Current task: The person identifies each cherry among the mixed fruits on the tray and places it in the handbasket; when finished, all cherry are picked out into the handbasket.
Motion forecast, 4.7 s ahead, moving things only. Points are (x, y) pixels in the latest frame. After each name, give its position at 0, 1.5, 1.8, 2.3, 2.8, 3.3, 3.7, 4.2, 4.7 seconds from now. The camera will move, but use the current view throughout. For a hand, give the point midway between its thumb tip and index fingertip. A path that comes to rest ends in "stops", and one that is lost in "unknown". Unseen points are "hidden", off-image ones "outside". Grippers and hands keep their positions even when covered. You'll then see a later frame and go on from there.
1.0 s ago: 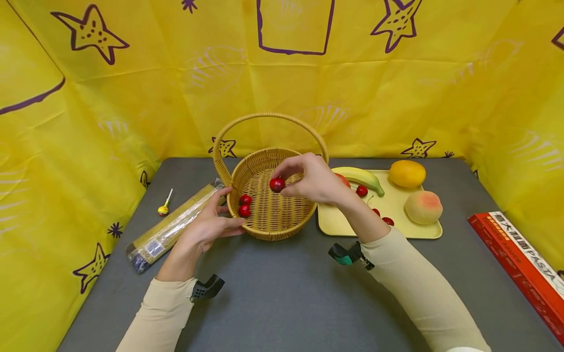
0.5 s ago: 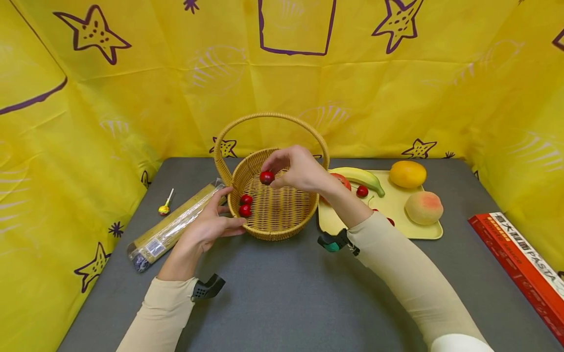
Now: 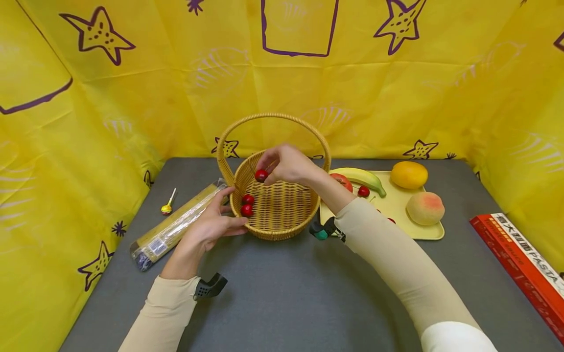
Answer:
dark red cherry: (261, 175) (248, 186) stops
right hand: (258, 179) (248, 188) (247, 189) (248, 190) (249, 187) (247, 184) (249, 184) (259, 189) (280, 198)

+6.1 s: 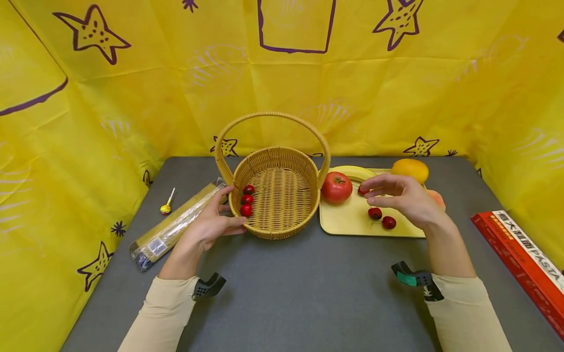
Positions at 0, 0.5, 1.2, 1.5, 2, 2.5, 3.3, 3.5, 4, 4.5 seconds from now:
dark red cherry: (375, 213) (375, 213) (375, 213) (373, 212) (372, 211) (371, 206) (368, 200) (366, 199) (342, 202) (300, 194)
right hand: (364, 194) (371, 200) (374, 210) (371, 213) (369, 213) (369, 209) (367, 202) (363, 202) (342, 205) (298, 198)

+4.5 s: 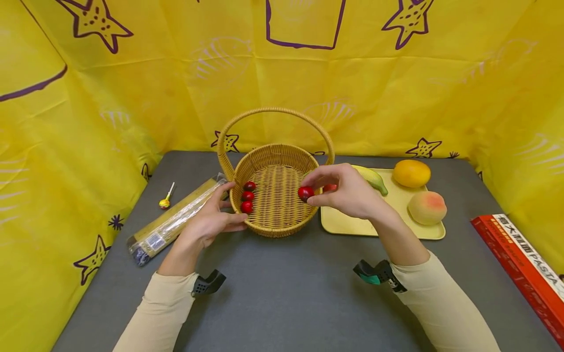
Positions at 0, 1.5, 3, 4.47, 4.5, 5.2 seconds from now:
dark red cherry: (306, 193) (261, 185) (257, 200) stops
right hand: (302, 196) (257, 187) (253, 200) (257, 177) (258, 176) (287, 178)

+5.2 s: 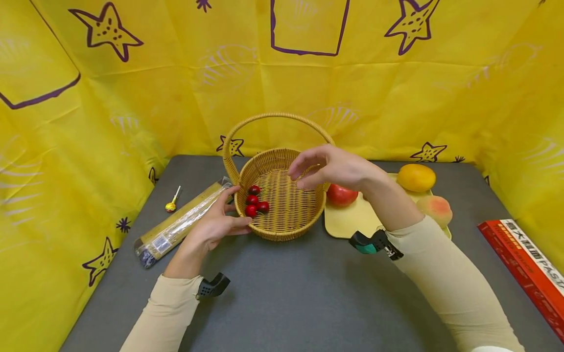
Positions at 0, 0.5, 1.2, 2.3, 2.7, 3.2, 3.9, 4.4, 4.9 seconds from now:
red cherry with green stem: hidden (395, 227) (395, 227) (395, 227) (391, 226) (388, 225) (388, 222) (382, 219) (363, 211)
right hand: (291, 181) (331, 189) (378, 207) (392, 221) (388, 228) (383, 229) (384, 226) (380, 223) (361, 217)

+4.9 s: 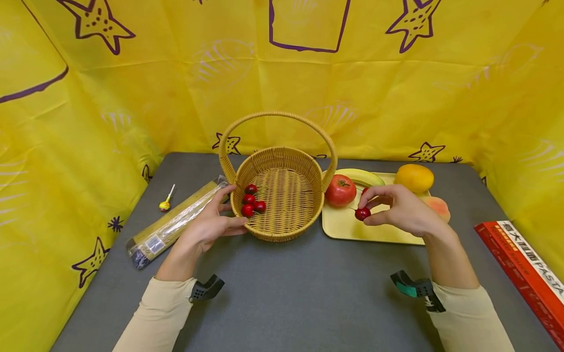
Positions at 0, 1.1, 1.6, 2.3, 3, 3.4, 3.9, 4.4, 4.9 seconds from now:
red cherry with green stem: (362, 213) (301, 200) (279, 188) (271, 176) (268, 182) (266, 187) (264, 191) (262, 194) (264, 196)
right hand: (359, 218) (297, 205) (275, 192) (268, 178) (266, 183) (264, 187) (262, 192) stops

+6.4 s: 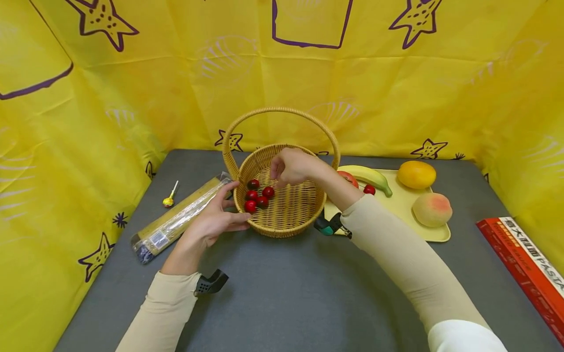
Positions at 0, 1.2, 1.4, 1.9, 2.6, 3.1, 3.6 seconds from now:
right hand: (272, 185) (323, 192) (337, 189) (359, 181) (366, 183) (368, 186) (366, 191)

